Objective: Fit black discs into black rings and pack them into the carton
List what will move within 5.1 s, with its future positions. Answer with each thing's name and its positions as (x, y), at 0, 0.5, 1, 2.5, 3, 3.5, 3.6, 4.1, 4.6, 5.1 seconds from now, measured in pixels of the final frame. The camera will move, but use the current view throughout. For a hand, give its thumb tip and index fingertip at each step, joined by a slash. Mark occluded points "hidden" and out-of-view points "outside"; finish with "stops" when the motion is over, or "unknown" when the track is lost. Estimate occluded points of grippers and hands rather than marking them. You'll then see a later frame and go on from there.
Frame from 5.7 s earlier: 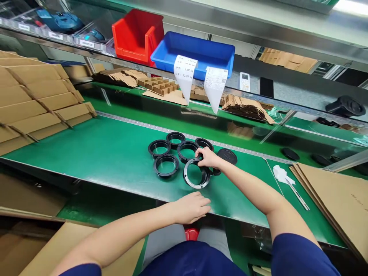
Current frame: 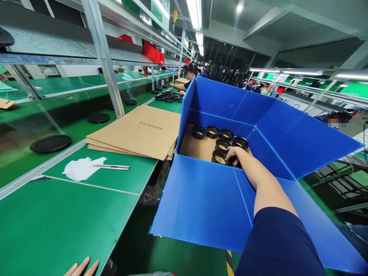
bunch of black rings: (229, 152) (183, 157) (32, 175) outside stops
black vent disc: (51, 143) (51, 143) (51, 143) (0, 167) outside hidden hidden hidden hidden hidden

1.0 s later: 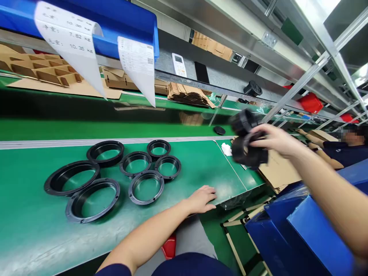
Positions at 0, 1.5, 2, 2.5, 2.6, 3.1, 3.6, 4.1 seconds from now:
bunch of black rings: (248, 140) (197, 154) stops
black vent disc: (219, 130) (212, 126) (207, 153) (160, 194) (163, 199) (180, 206) (182, 203) (189, 198)
right hand: (242, 141)/(243, 136) (215, 126)/(214, 128) (213, 161)/(214, 163) (170, 228)/(162, 241) (177, 223)/(172, 234) (195, 196)/(181, 198) (204, 196)/(188, 190) (190, 225)/(188, 182)

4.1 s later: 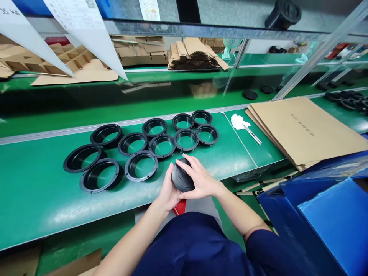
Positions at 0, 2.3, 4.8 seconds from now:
black vent disc: (183, 176) (148, 208) hidden
black plastic ring: (207, 135) (152, 215) hidden
left hand: (173, 162)/(189, 163) (76, 242)/(119, 216) unknown
right hand: (180, 200)/(177, 161) (128, 200)/(117, 205) (157, 190)/(161, 193)

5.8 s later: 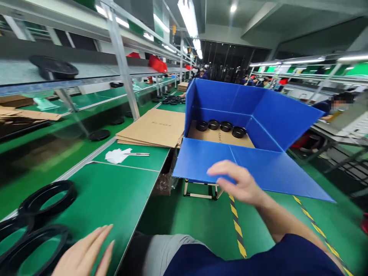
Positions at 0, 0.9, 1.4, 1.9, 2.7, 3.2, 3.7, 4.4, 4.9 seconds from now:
large blue plastic box: (239, 138) (228, 131) (229, 130) (228, 128) (232, 127) (205, 135) (154, 225) stops
bunch of black rings: (220, 126) (220, 126) (219, 125) (222, 130) (209, 129) (185, 135) (128, 149) (113, 185) (113, 185)
black vent disc: (99, 135) (99, 135) (99, 135) (99, 135) (99, 135) (99, 135) (99, 135) (99, 135) (87, 148)
right hand: (214, 183)/(206, 173) (222, 147)/(224, 145) (225, 127)/(229, 127) (223, 133)/(226, 130) (207, 133)/(206, 124) unknown

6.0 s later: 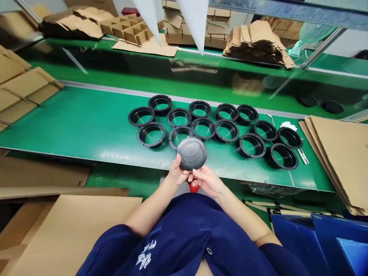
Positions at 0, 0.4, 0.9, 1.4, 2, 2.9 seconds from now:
black vent disc: (191, 153) (193, 162) (198, 167) (197, 166) (190, 166) (181, 141)
left hand: (179, 155)/(197, 153) (178, 159)/(193, 153) (181, 154)/(204, 156) (180, 152)/(201, 155) (175, 155)/(195, 157) (164, 153)/(175, 153)
right hand: (193, 172)/(191, 171) (206, 165)/(205, 151) (214, 165)/(204, 159) (214, 159)/(201, 157) (199, 179)/(194, 163) (174, 153)/(176, 127)

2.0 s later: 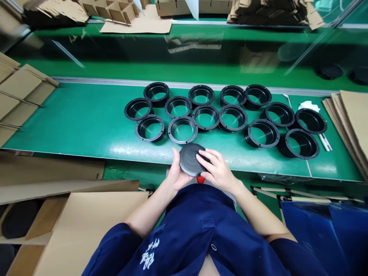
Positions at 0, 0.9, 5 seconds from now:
black vent disc: (193, 159) (173, 135) hidden
left hand: (175, 149)/(198, 150) (163, 148)/(176, 147) unknown
right hand: (202, 174)/(196, 157) (174, 147)/(174, 119) (314, 59)/(308, 65)

